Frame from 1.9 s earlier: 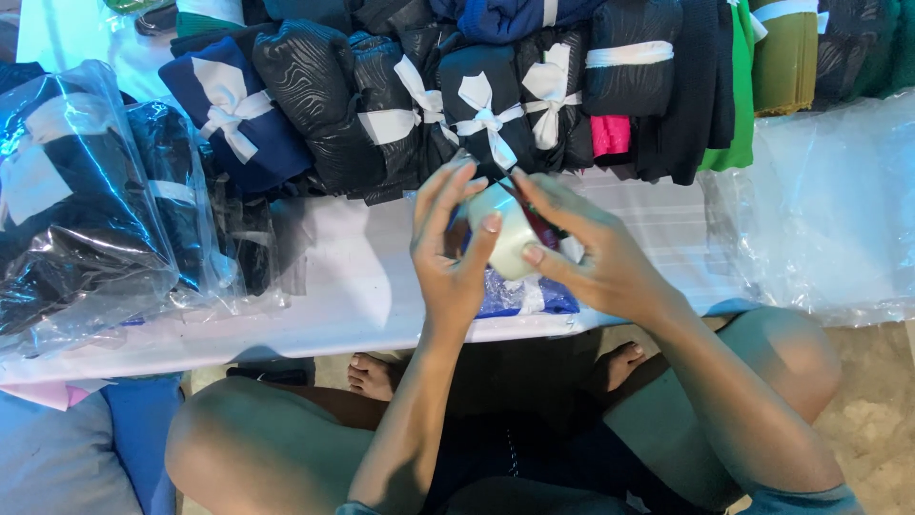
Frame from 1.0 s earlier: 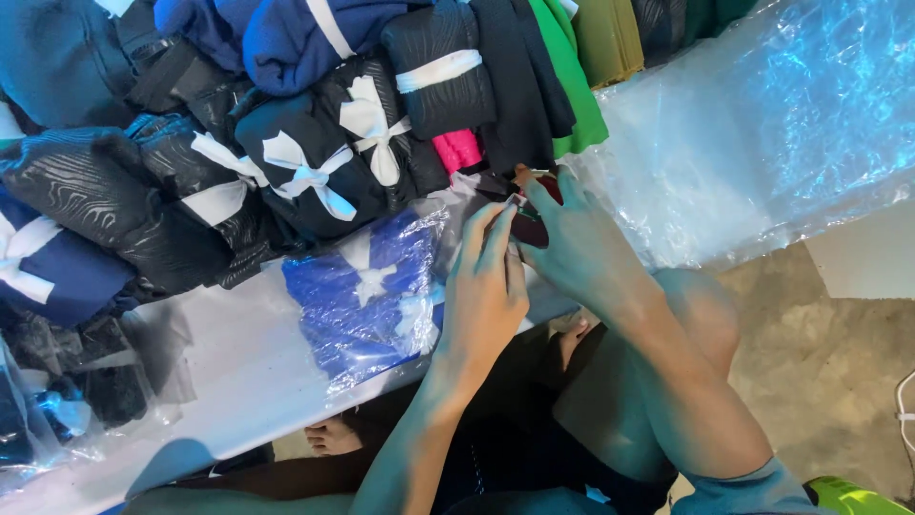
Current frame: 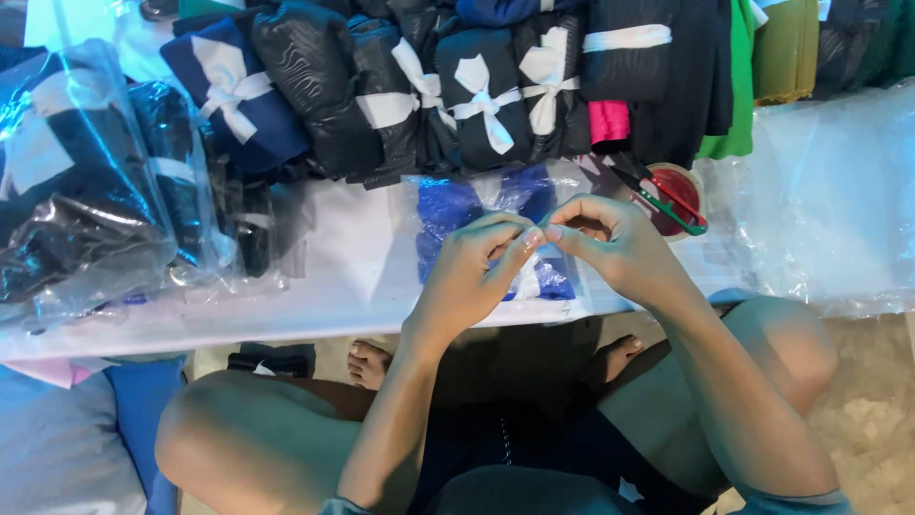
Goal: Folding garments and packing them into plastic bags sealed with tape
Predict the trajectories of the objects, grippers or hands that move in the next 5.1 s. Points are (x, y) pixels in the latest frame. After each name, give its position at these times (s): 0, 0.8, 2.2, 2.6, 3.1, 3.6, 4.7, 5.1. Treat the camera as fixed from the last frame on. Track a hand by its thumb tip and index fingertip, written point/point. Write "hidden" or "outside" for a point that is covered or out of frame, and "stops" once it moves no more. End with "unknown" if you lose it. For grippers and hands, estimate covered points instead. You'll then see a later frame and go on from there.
blue garment in clear plastic bag: (490, 229) (490, 229) (473, 240) (469, 216) (492, 198) (475, 218) (527, 160) (510, 179)
left hand: (531, 235)/(537, 255) (484, 211)/(501, 223) (464, 212)/(431, 218) (460, 211)/(422, 201) (477, 232)/(441, 194) (453, 257)/(435, 215) (456, 229)/(477, 221) (513, 255)/(471, 200)
right hand: (554, 236)/(551, 231) (509, 263)/(511, 265) (569, 205)/(554, 226) (566, 211)/(549, 221) (533, 232)/(524, 226) (540, 230)/(569, 187) (599, 147)/(592, 149) (567, 176)/(590, 144)

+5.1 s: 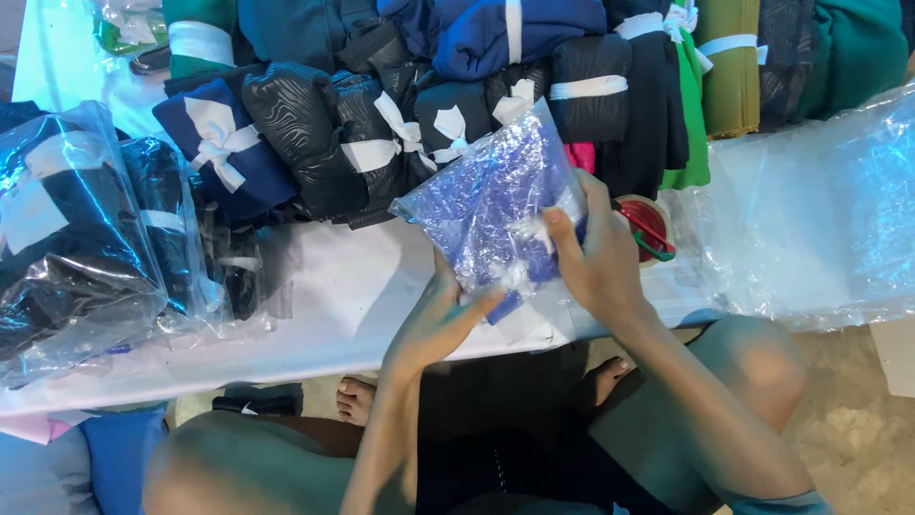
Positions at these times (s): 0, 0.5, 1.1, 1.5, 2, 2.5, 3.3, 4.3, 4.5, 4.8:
blue garment in clear plastic bag: (496, 212) (499, 229) (520, 234) (529, 240) (508, 240) (512, 249) (507, 263) stops
left hand: (501, 281)/(459, 230) (492, 258)/(455, 224) (494, 247)/(495, 208) (493, 250)/(466, 208) (480, 232)/(475, 203) (490, 236)/(485, 215) (494, 240)/(491, 220) (484, 234)/(485, 222) stops
right hand: (548, 207)/(568, 177) (596, 199)/(601, 152) (566, 217)/(539, 253) (636, 194)/(559, 221) (579, 204)/(551, 228) (550, 209)/(547, 200) (533, 228)/(523, 216) (532, 237)/(510, 226) (525, 238)/(505, 223) (515, 246)/(503, 218)

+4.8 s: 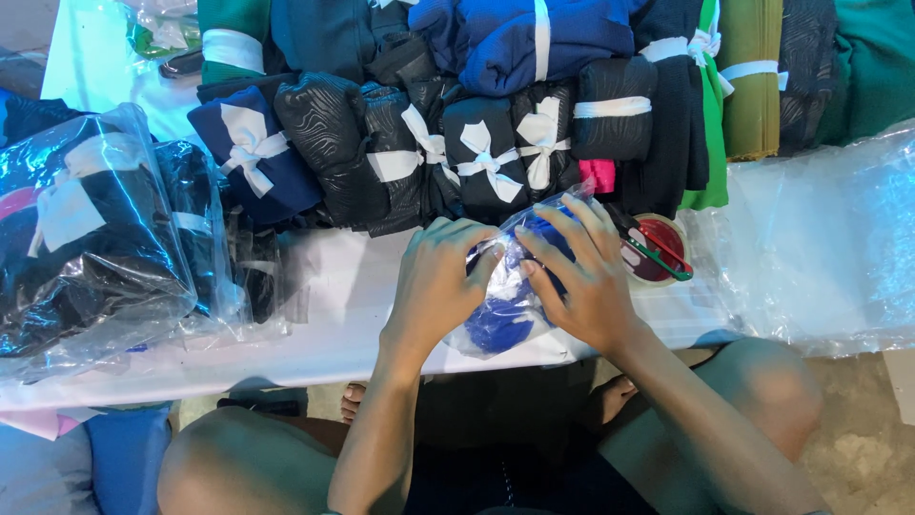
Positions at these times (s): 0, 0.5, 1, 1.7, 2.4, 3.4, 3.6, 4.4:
blue garment in clear plastic bag: (515, 279) (513, 278) (510, 278) (508, 297) (511, 290) (509, 290) (509, 281) (477, 269)
left hand: (494, 247)/(501, 235) (493, 246)/(501, 234) (491, 246)/(498, 234) (488, 244)/(497, 245) (486, 239)/(497, 237) (491, 238)/(486, 215) (462, 240)/(459, 207) (440, 226)/(420, 233)
right hand: (528, 261)/(517, 233) (527, 255)/(516, 232) (520, 248)/(515, 235) (497, 231)/(525, 245) (515, 231)/(514, 221) (527, 272)/(516, 243) (531, 268)/(525, 243) (512, 304)/(510, 296)

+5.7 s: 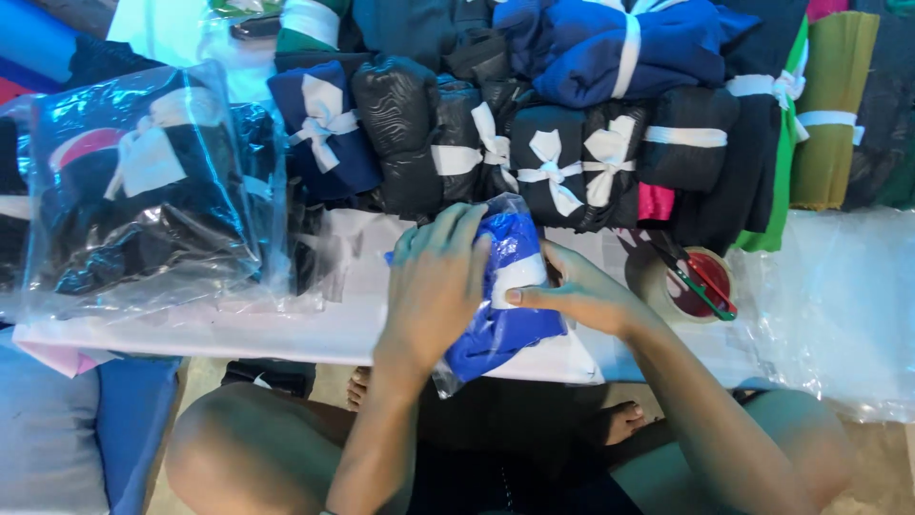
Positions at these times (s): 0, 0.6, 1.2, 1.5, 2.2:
blue garment in clear plastic bag: (493, 293) (449, 286) (369, 310) (365, 313) (373, 310)
left hand: (485, 242)/(485, 205) (469, 228)/(458, 211) (414, 241)/(405, 243) (414, 246)/(404, 247) (411, 240)/(405, 239)
right hand: (510, 300)/(507, 258) (476, 294)/(477, 267) (417, 293)/(421, 284) (408, 293)/(413, 284) (423, 285)/(435, 300)

